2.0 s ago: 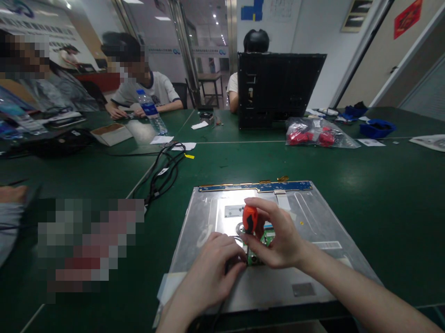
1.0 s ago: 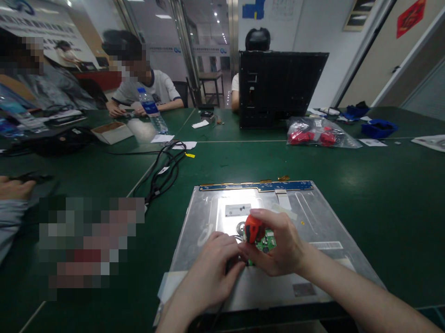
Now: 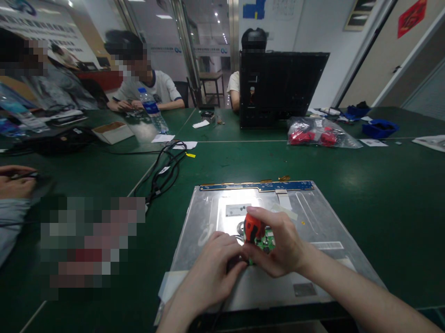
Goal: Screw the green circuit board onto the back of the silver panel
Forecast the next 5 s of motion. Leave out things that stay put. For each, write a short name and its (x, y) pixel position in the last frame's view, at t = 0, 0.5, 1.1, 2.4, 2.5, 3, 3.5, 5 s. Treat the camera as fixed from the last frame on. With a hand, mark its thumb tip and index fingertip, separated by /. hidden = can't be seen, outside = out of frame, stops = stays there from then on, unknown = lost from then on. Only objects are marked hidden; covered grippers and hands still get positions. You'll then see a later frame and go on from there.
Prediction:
right hand: (249, 247)/(247, 213) (258, 242)/(248, 213) (256, 242)/(248, 212) (248, 243)/(249, 217) (250, 246)/(249, 219) (256, 243)/(254, 215) (252, 241)/(254, 214) (254, 239)/(249, 212)

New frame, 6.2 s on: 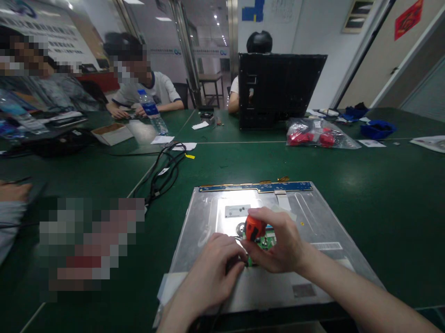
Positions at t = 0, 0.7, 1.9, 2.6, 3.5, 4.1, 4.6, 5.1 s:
right hand: (249, 240)/(249, 215) (254, 241)/(251, 215) (254, 241)/(248, 216) (251, 239)/(246, 218) (254, 242)/(247, 216) (251, 240)/(245, 219) (259, 242)/(247, 216) (255, 244)/(246, 220)

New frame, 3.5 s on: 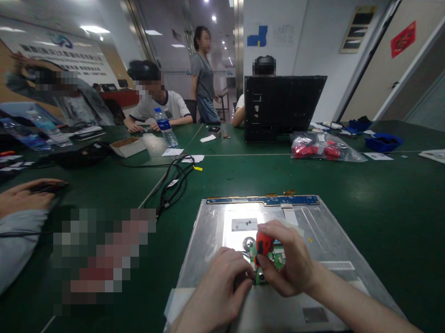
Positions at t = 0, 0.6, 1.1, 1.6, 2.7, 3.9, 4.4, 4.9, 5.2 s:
right hand: (265, 258)/(258, 231) (262, 255)/(257, 234) (270, 258)/(258, 231) (265, 259)/(257, 235) (265, 259)/(260, 234) (269, 266)/(256, 237) (262, 258)/(257, 237) (270, 259)/(259, 233) (262, 259)/(257, 237)

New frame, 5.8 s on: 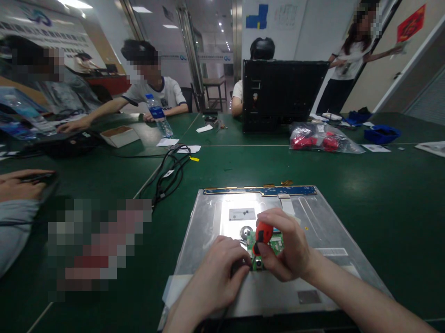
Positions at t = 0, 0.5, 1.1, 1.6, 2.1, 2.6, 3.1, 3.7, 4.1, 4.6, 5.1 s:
right hand: (265, 246)/(258, 221) (267, 247)/(254, 222) (262, 251)/(254, 225) (267, 245)/(255, 221) (269, 249)/(254, 225) (260, 248)/(253, 229) (264, 246)/(255, 223) (266, 249)/(254, 226) (264, 246)/(255, 224) (268, 249)/(253, 223) (262, 250)/(253, 229)

